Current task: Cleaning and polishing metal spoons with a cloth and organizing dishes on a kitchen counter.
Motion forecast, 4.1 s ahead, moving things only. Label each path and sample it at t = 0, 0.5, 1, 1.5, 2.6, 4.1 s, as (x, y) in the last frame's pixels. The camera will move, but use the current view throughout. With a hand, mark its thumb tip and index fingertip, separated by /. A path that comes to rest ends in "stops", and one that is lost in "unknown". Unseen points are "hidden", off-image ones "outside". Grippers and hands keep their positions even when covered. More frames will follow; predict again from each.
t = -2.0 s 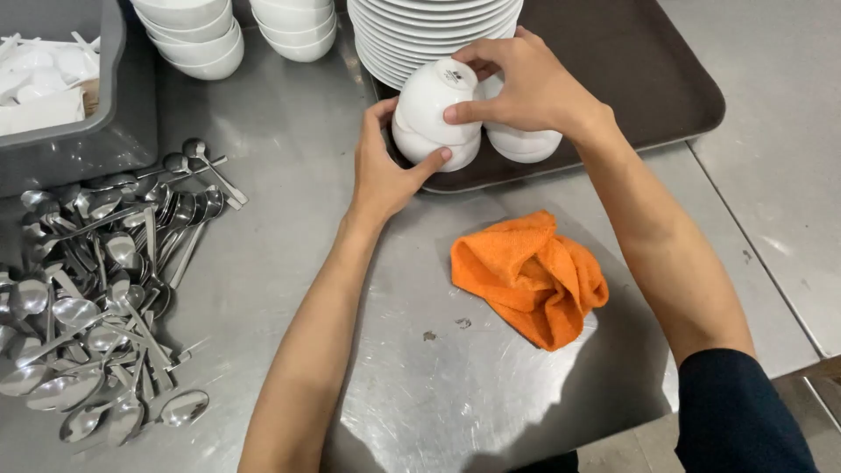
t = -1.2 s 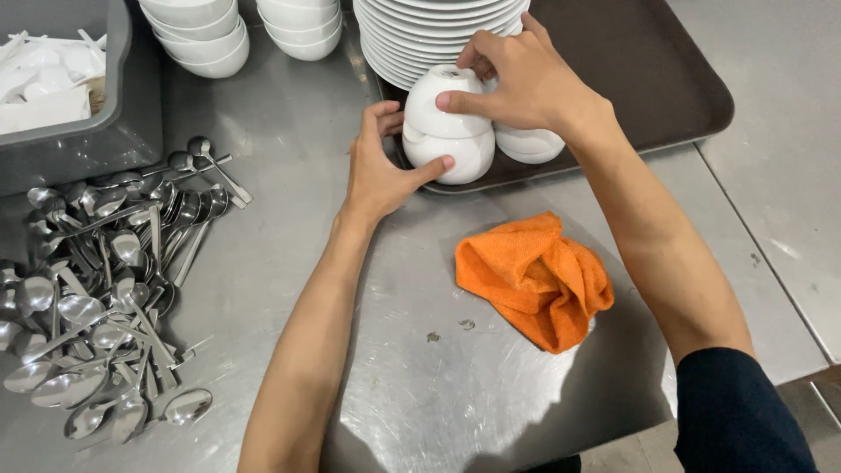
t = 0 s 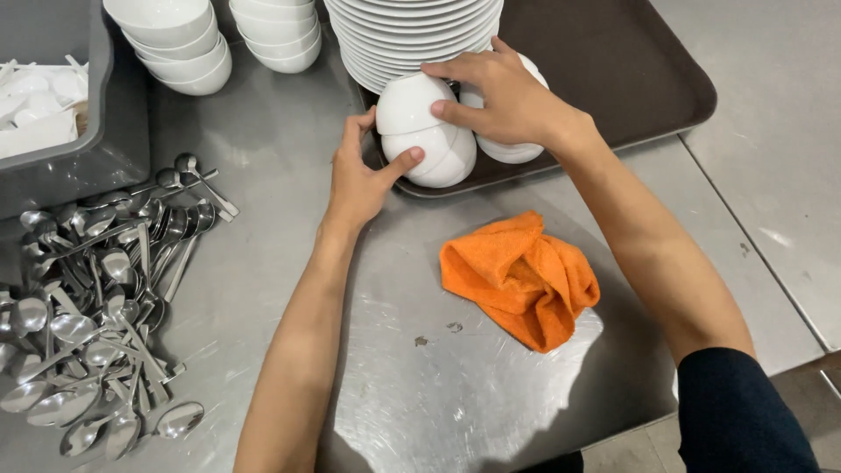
left hand: (418, 151)/(382, 116) (375, 123)/(373, 104) (380, 134)/(375, 123) (395, 136)/(376, 111) (329, 201)/(298, 157) (230, 320)/(233, 264)
right hand: (433, 108)/(423, 71) (427, 104)/(417, 78) (475, 57)/(452, 55) (500, 119)/(502, 51) (383, 185)/(362, 107) (349, 315)/(297, 292)

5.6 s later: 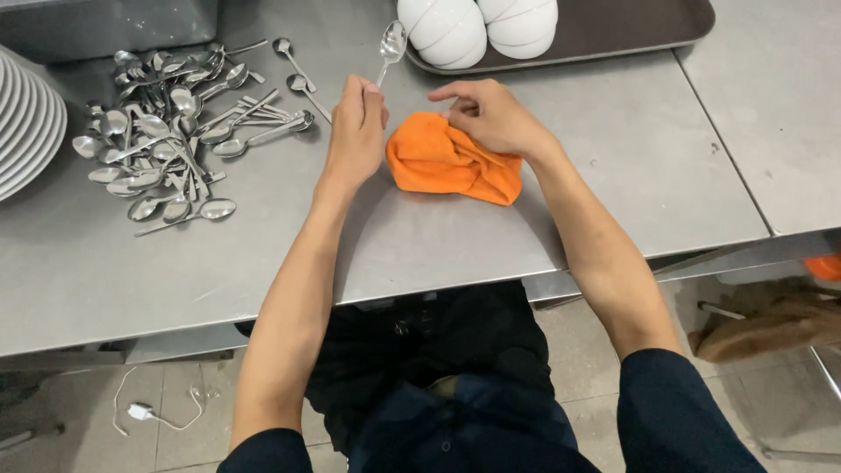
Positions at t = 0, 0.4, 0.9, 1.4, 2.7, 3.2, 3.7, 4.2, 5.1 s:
orange cloth: (452, 160) (458, 142) (450, 119) (452, 123) (469, 127) (475, 152) (469, 156) (469, 126) (464, 161)
metal spoon: (385, 66) (383, 61) (432, 98) (420, 87) (441, 103) (430, 106) (432, 110) (435, 98) (446, 54)
left hand: (369, 87)/(372, 107) (369, 84)/(376, 103) (422, 109)/(420, 123) (405, 98)/(404, 116) (423, 112)/(420, 127) (415, 115)/(415, 130) (416, 119)/(419, 141) (420, 118)/(417, 149) (415, 112)/(404, 149)
right hand: (457, 115)/(429, 101) (462, 67)/(451, 57) (443, 72)/(456, 69) (456, 60)/(447, 32) (451, 71)/(483, 11) (458, 87)/(440, 91) (452, 95)/(451, 101) (468, 48)/(466, 71) (423, 93)/(456, 120)

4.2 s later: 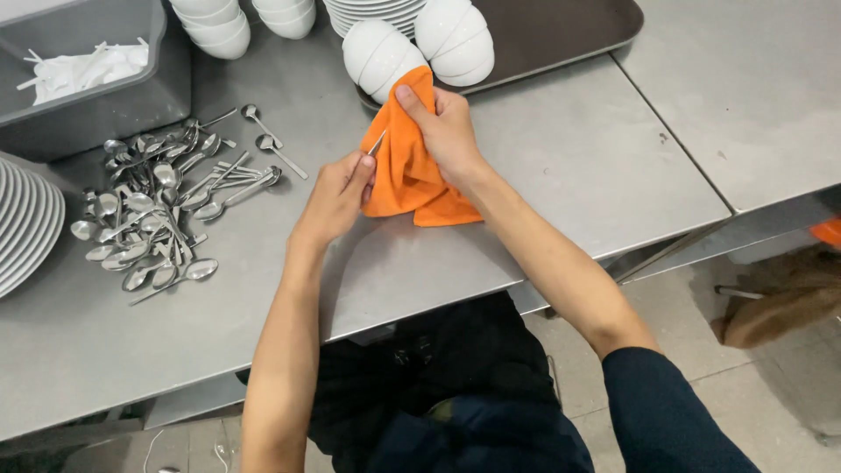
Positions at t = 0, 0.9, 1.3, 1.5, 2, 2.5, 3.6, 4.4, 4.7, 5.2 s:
orange cloth: (413, 160) (401, 195) (402, 198) (401, 188) (402, 178) (407, 169) (406, 160) (409, 167) (425, 188) (428, 187)
metal spoon: (380, 139) (377, 101) (367, 106) (384, 100) (391, 109) (383, 119) (386, 151) (387, 166) (386, 172) (382, 160)
left hand: (368, 159)/(373, 187) (358, 156)/(355, 190) (357, 152)/(355, 188) (370, 154)/(356, 188) (373, 161)/(362, 194) (370, 162)/(354, 197) (390, 177)/(369, 211) (394, 182)/(376, 215) (377, 181)/(359, 217) (364, 169)/(355, 203)
right hand: (401, 91)/(405, 111) (358, 140)/(394, 159) (358, 137)/(389, 156) (377, 113)/(410, 140) (390, 106)/(386, 106) (400, 98)/(400, 77) (412, 90)/(442, 69) (408, 87)/(443, 57) (424, 151)/(414, 86) (416, 138)/(428, 100)

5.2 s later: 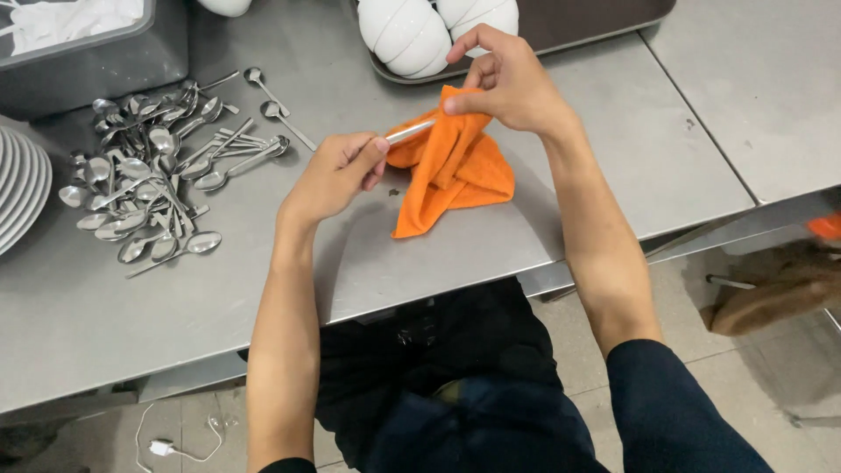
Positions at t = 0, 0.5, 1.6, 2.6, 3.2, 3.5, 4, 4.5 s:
orange cloth: (451, 163) (449, 184) (449, 184) (431, 165) (449, 166) (458, 158) (436, 175) (425, 180)
metal spoon: (411, 130) (413, 75) (552, 16) stops
metal spoon: hidden hidden hidden hidden (278, 216) (314, 175) (337, 110) (353, 113)
left hand: (384, 140)/(372, 177) (387, 128)/(397, 165) (288, 160)/(297, 145) (260, 166)/(254, 161) (298, 184)/(285, 174) (305, 141)/(307, 140) (312, 104)/(298, 103) (327, 104)/(311, 104)
right hand: (440, 109)/(456, 68) (390, 116)/(370, 123) (542, 29)/(542, 43) (400, 78)/(396, 87) (410, 93)/(417, 98) (423, 77)/(429, 95) (383, 124)/(388, 96) (388, 129)/(385, 116)

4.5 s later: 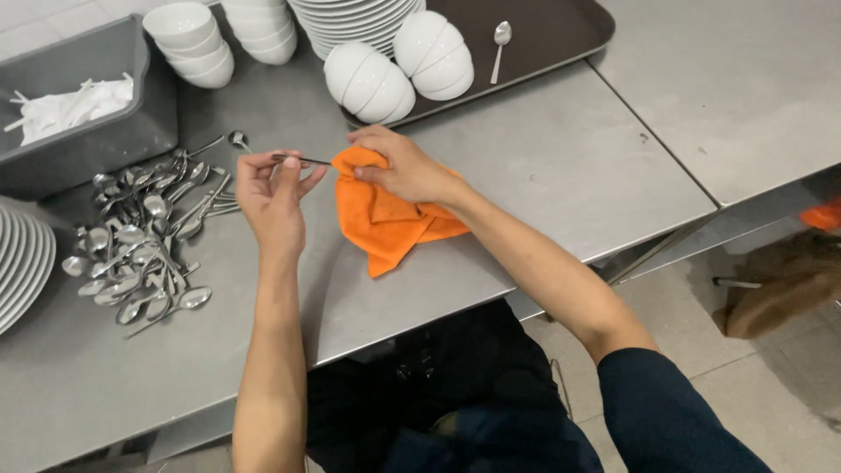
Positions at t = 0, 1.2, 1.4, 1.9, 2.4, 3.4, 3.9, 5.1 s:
orange cloth: (385, 215) (393, 206) (392, 198) (384, 175) (379, 202) (378, 213) (374, 216) (367, 210)
metal spoon: (318, 162) (319, 150) (340, 152) (355, 160) (358, 113) (365, 116) (371, 116) (367, 110)
left hand: (293, 157)/(279, 158) (280, 152)/(269, 154) (316, 168)/(311, 165) (343, 176)/(353, 200) (351, 176)/(361, 196) (347, 176)/(362, 194) (344, 173)/(357, 192) (350, 173)/(360, 204)
right hand: (354, 172)/(351, 160) (362, 144)/(383, 165) (362, 136)/(359, 125) (412, 94)/(383, 103) (350, 132)/(340, 159) (348, 167)/(357, 130) (346, 168)/(351, 156) (338, 151)/(345, 151)

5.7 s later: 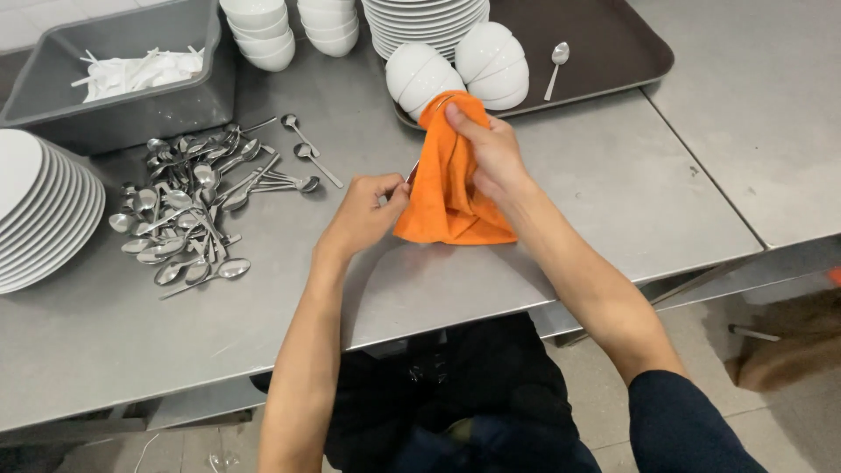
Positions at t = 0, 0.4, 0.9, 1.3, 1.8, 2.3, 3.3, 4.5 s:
orange cloth: (448, 177) (441, 219) (442, 211) (441, 197) (448, 179) (461, 195) (435, 213) (449, 211)
metal spoon: (415, 168) (386, 170) (388, 158) (425, 124) (428, 155) (382, 119) (433, 134) (399, 162)
left hand: (405, 186)/(399, 212) (348, 147)/(357, 181) (349, 147)/(361, 177) (414, 182)/(421, 202) (415, 176)/(417, 202) (361, 160)/(359, 184) (404, 177)/(406, 200) (360, 157)/(357, 191)
right hand: (446, 107)/(448, 112) (412, 181)/(428, 178) (411, 155)/(412, 142) (406, 148)/(414, 147) (441, 111)/(440, 124) (462, 134)/(464, 127) (406, 162)/(414, 165) (430, 164)/(444, 119)

